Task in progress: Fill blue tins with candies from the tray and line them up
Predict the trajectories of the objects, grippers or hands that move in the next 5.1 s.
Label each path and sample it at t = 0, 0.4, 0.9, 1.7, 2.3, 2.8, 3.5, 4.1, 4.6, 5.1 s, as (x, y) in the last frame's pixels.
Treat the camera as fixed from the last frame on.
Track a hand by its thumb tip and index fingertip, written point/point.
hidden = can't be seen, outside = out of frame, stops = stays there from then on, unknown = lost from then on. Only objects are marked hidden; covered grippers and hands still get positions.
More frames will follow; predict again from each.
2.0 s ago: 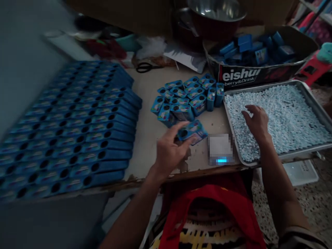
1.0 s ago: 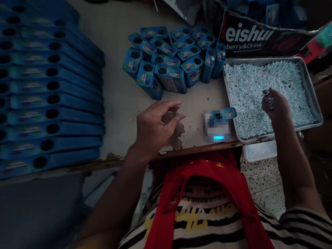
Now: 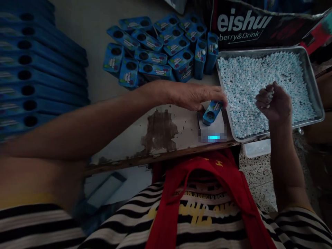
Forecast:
blue candy tin: (212, 113) (213, 113) (235, 77) (223, 80) (212, 116) (212, 116) (212, 116) (212, 116) (212, 116) (215, 114)
left hand: (221, 105)/(220, 97) (211, 119)/(216, 106) (224, 73)/(235, 75) (222, 86)/(217, 71) (207, 121)/(188, 92) (185, 114)/(176, 107) (204, 123)/(187, 102) (207, 123)/(195, 104) (200, 120)/(195, 109) (220, 122)/(217, 104)
right hand: (272, 76)/(259, 93) (251, 92)/(250, 96) (244, 69)/(235, 73) (237, 87)/(240, 74) (251, 74)/(254, 73) (252, 73)/(255, 71) (253, 71)/(255, 69) (235, 86)/(237, 79) (227, 100)/(220, 93) (231, 102)/(224, 92)

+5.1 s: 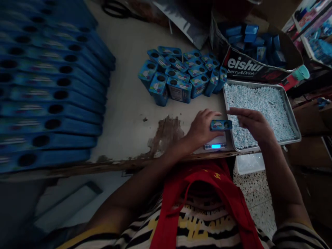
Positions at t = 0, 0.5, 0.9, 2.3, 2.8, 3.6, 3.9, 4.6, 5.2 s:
blue candy tin: (220, 126) (130, 12) (111, 25) hidden hidden hidden hidden hidden hidden
blue candy tin: (179, 90) (179, 90) (184, 91) (223, 131) (223, 131) (223, 131) (223, 131) (225, 126) (249, 99)
left hand: (223, 133)/(223, 118) (146, 36)/outside (117, 28)/(112, 12) (183, 135)/(187, 128) (175, 132)/(180, 125) (176, 127)/(186, 122) (192, 130)/(198, 120) (218, 129)/(219, 121) (237, 94)/(243, 96)
right hand: (236, 117)/(230, 110) (203, 92)/(199, 92) (173, 94)/(182, 98) unknown

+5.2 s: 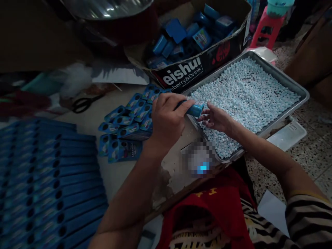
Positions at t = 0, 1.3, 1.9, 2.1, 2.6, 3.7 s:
blue candy tin: (190, 109) (182, 117) (188, 156) (188, 156) (188, 156) (192, 150)
handful of pale blue candies: hidden (209, 116) (215, 113) (216, 110) hidden hidden
left hand: (183, 105)/(194, 101) (185, 121)/(172, 116) (188, 160)/(174, 149) (176, 164)/(162, 153) (149, 175)/(136, 171) (189, 154)/(193, 144)
right hand: (208, 101)/(203, 110) (205, 108)/(201, 109) (204, 102)/(202, 106) (205, 98)/(206, 104) (201, 113)/(208, 120) (181, 122)/(177, 117)

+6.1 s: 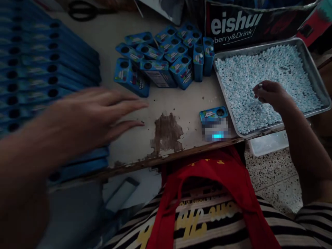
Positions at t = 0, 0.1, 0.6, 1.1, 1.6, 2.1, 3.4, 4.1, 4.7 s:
handful of pale blue candies: (258, 91) (256, 92) (245, 98) (228, 106) (231, 106) hidden hidden hidden hidden
left hand: (156, 126)/(157, 108) (168, 127)/(171, 112) (208, 130)/(199, 110) (194, 126)/(191, 113) (188, 126)/(184, 109) (181, 126)/(180, 112) (192, 129)/(190, 114) (190, 126)/(187, 113) (197, 127)/(192, 110)
right hand: (250, 94)/(253, 92) (251, 98)/(255, 95) (245, 101)/(251, 99) (218, 114)/(218, 112) (220, 111)/(215, 111) (240, 97)/(241, 93) (217, 104)/(220, 104) (244, 108)/(241, 106) (232, 106)/(233, 107)

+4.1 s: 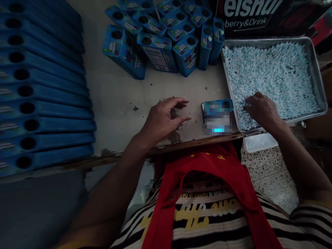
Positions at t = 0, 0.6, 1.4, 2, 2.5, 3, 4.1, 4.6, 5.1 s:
blue candy tin: (217, 109) (217, 109) outside outside outside hidden hidden hidden hidden
blue candy tin: (158, 53) (158, 53) (158, 53) (159, 52) (157, 61) (209, 98) (222, 111) stops
left hand: (191, 117)/(189, 103) (198, 119)/(194, 100) outside outside outside outside/(13, 16) (181, 107)/(184, 95) (205, 118)/(202, 94) (219, 116)/(218, 106)
right hand: (247, 104)/(244, 102) (239, 100)/(240, 102) (201, 61)/(198, 66) (164, 65)/(167, 55) (152, 63)/(166, 72) (211, 102)/(223, 101) (253, 89)/(257, 91) (240, 101)/(247, 96) (247, 95)/(249, 89)

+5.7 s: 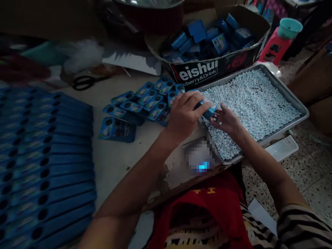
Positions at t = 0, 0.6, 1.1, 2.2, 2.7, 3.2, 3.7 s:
blue candy tin: (203, 107) (207, 103) (209, 106) (193, 149) stops
handful of pale blue candies: (216, 120) (218, 117) hidden (219, 123) (223, 131) (204, 144) hidden
left hand: (201, 105)/(209, 103) (202, 104)/(208, 101) (201, 111)/(207, 107) (175, 161)/(160, 145) (158, 168)/(135, 153) (173, 166)/(163, 151) (172, 167)/(165, 154)

